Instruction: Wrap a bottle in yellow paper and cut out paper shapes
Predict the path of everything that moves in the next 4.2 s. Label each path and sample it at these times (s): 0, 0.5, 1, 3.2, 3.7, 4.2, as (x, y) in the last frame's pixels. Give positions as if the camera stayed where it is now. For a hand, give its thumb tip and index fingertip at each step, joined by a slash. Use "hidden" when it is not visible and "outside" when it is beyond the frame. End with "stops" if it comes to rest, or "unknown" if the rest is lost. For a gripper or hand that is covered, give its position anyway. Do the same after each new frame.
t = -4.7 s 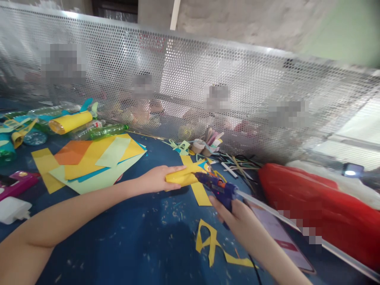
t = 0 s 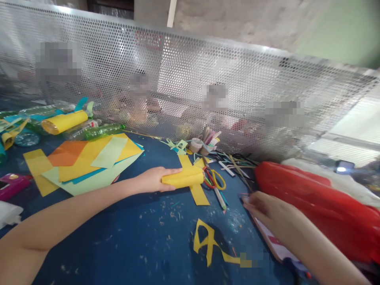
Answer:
red-capped bottle wrapped in yellow paper: (183, 177) (181, 185) (182, 186) (183, 176) stops
smartphone: (268, 234) (268, 234) (268, 234) (250, 158) (233, 144) (230, 146)
left hand: (175, 189)/(181, 170) (174, 195)/(184, 175) (174, 195)/(185, 176) (167, 189)/(179, 166) stops
right hand: (235, 197)/(236, 198) (195, 192)/(185, 175) (193, 191)/(184, 177) (242, 151)/(264, 147) (228, 139)/(248, 135) (224, 139)/(240, 137)

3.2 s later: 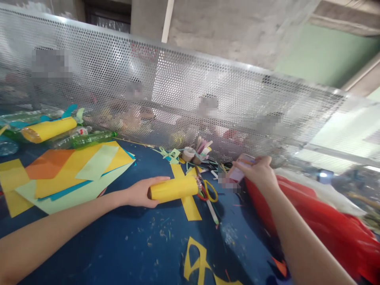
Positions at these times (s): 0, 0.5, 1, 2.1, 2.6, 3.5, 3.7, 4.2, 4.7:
smartphone: (240, 169) (224, 154) stops
left hand: (157, 204)/(170, 178) (157, 203)/(170, 179) (157, 203)/(169, 180) (156, 193)/(171, 177) (153, 188)/(164, 179) (152, 191)/(158, 182) (152, 192)/(158, 183) (151, 191)/(160, 180) (152, 190)/(159, 178)
right hand: (233, 162)/(252, 157) (219, 148)/(237, 145) (215, 149)/(231, 146) (180, 173)/(177, 170) (177, 180)/(176, 178) (178, 188)/(176, 180) (183, 185)/(178, 177) (213, 172)/(211, 164) (223, 183)/(223, 185)

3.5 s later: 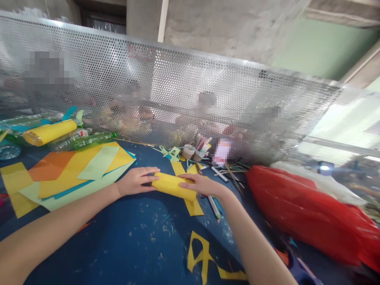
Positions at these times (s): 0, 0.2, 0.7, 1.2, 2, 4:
right hand: (179, 185)/(177, 177) (183, 182)/(178, 174) (213, 168)/(211, 160) (224, 179)/(224, 180) (214, 167)/(210, 159) (238, 169)/(238, 171)

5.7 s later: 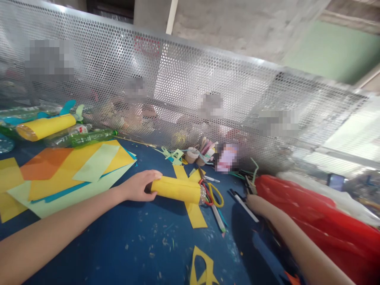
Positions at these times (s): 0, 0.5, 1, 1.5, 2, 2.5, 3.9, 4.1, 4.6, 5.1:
red-capped bottle wrapped in yellow paper: (176, 190) (176, 190) (176, 190) (176, 189) (176, 189) (176, 189) (175, 185) (165, 183) (158, 185) (158, 187)
white marker with dark cap: (244, 206) (244, 206) (224, 182) (213, 183) (210, 186) stops
left hand: (154, 193)/(161, 180) (154, 192)/(161, 179) (154, 192)/(161, 179) (154, 192)/(161, 179) (154, 193)/(161, 179) (154, 193)/(161, 178) (157, 191)/(160, 174) (148, 191)/(152, 173) (139, 192)/(141, 178) (139, 192)/(146, 176)

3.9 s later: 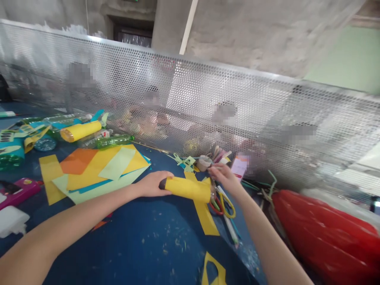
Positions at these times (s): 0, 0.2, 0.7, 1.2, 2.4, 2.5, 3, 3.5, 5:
red-capped bottle wrapped in yellow paper: (188, 188) (179, 185) (172, 188) (171, 189) (171, 179) (172, 180) (168, 177) (165, 176) (170, 173)
left hand: (171, 193)/(174, 177) (163, 192)/(167, 176) (154, 192)/(156, 180) (154, 192)/(161, 178) (179, 184)/(176, 165) (180, 186)/(178, 168) (171, 166)/(173, 168) (168, 164)/(168, 166) (154, 155)/(146, 152)
right hand: (213, 169)/(213, 166) (188, 190)/(186, 177) (181, 198)/(177, 182) (181, 191)/(179, 179) (169, 196)/(169, 179) (168, 197)/(169, 179) (180, 183)/(170, 178) (174, 188)/(172, 179) (179, 188)/(184, 173)

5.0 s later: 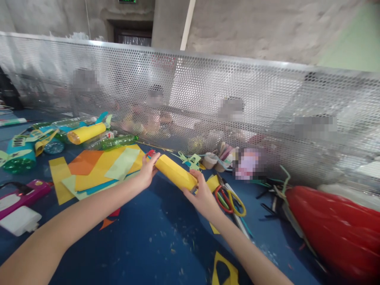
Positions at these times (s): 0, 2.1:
right hand: (185, 187)/(190, 172) (207, 192)/(205, 183)

